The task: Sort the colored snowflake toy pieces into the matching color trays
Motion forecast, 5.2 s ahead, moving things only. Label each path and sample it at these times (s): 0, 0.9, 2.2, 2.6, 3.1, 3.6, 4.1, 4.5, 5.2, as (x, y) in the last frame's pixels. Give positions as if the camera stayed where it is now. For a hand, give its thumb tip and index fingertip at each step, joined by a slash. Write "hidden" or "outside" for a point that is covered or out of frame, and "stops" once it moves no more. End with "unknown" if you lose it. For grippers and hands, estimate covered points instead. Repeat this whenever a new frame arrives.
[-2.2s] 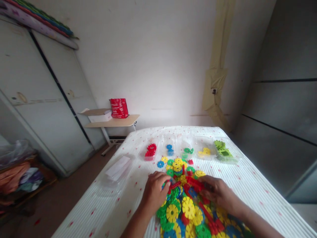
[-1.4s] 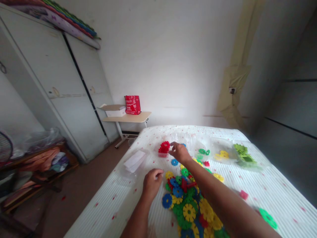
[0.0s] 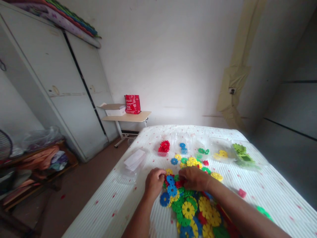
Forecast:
small red toy piece: (182, 179) (168, 139) hidden hidden hidden hidden hidden hidden hidden
red snowflake disc: hidden hidden hidden (175, 181) (185, 178) (185, 178) (170, 140) (164, 144) hidden
left hand: (161, 176)/(166, 174) (161, 177)/(166, 174) (164, 175)/(167, 174) (170, 174)/(171, 177) (178, 185)/(186, 180) (169, 176)/(174, 174) (162, 170)/(165, 168) stops
right hand: (188, 185)/(183, 182) (170, 142)/(170, 140) (190, 182)/(185, 178) (188, 177)/(184, 175) (189, 172)/(183, 173) (187, 175)/(186, 175) (171, 138)/(172, 138) (170, 138)/(169, 138) (210, 167)/(203, 170)

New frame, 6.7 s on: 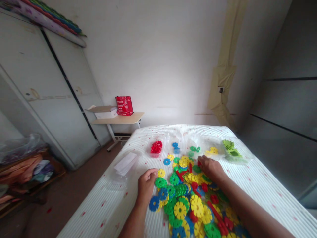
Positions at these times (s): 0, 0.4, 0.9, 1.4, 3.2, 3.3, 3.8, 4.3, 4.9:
small red connector block: (200, 162) (171, 155) hidden hidden hidden hidden hidden hidden hidden
right hand: (201, 163)/(200, 163) (171, 157)/(170, 153) (171, 145)/(170, 143) (229, 182)/(223, 179) (166, 154)/(161, 147) (170, 152)/(166, 147) (215, 179)/(210, 181) (206, 189)/(202, 191) (221, 199)/(213, 200)

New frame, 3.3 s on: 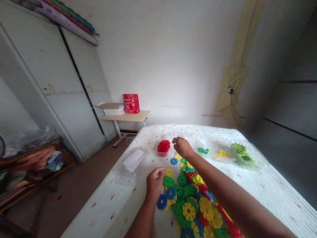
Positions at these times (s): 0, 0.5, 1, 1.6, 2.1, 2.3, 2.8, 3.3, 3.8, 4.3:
red toy stick: hidden hidden hidden (224, 203) (222, 201) (199, 179) (160, 150) stops
right hand: (178, 152)/(174, 147) (227, 183)/(222, 185) (216, 192)/(211, 194) (232, 204)/(223, 204) (225, 202)/(220, 201) (202, 182)/(199, 182) (160, 145)/(160, 141) (202, 166)/(198, 170) (211, 193)/(201, 194) (212, 190)/(210, 194)

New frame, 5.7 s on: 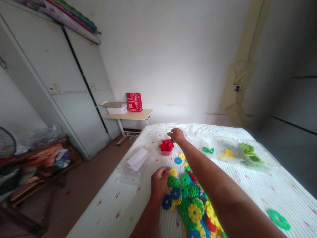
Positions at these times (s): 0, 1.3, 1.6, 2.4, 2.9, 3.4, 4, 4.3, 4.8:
red toy stick: hidden (200, 171) (198, 172) (193, 170) (189, 170) hidden hidden hidden hidden
red toy stick: (193, 177) (193, 177) (193, 177) (192, 174) (189, 172) hidden hidden hidden hidden
red toy stick: hidden hidden hidden hidden hidden hidden (234, 219) (234, 219) (237, 210)
right hand: (168, 133)/(170, 134) (202, 175)/(197, 174) (200, 175)/(197, 175) (195, 174)/(190, 172) (193, 176)/(189, 173) unknown

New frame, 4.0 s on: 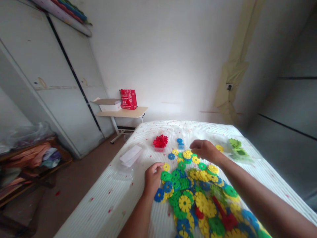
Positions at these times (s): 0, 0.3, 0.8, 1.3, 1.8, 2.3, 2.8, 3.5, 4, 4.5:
red toy stick: (219, 206) (219, 206) (222, 199) (228, 220) (224, 218) (180, 158) hidden hidden hidden hidden
small red connector block: (229, 221) (229, 221) (229, 221) (229, 222) (225, 219) (181, 158) hidden hidden hidden hidden
right hand: (191, 151)/(190, 151) (220, 195)/(217, 197) (221, 199)/(211, 192) (234, 225)/(230, 230) (228, 221)/(226, 224) (180, 160)/(180, 161) unknown

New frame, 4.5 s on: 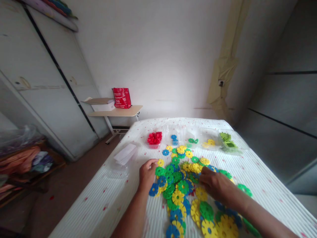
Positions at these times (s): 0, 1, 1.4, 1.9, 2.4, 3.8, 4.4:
red snowflake disc: hidden (196, 174) (195, 169) (196, 165) (194, 167) (156, 136) (156, 136)
left hand: (156, 163)/(158, 162) (156, 163)/(158, 162) (156, 163)/(158, 162) (156, 163)/(158, 161) (155, 163)/(158, 161) (155, 163)/(158, 161) (176, 206)/(177, 170)
right hand: (207, 182)/(205, 188) (198, 180)/(190, 171) (199, 171)/(191, 166) (203, 168)/(195, 161) (199, 172)/(195, 162) (163, 127)/(162, 127) (218, 181)/(213, 179)

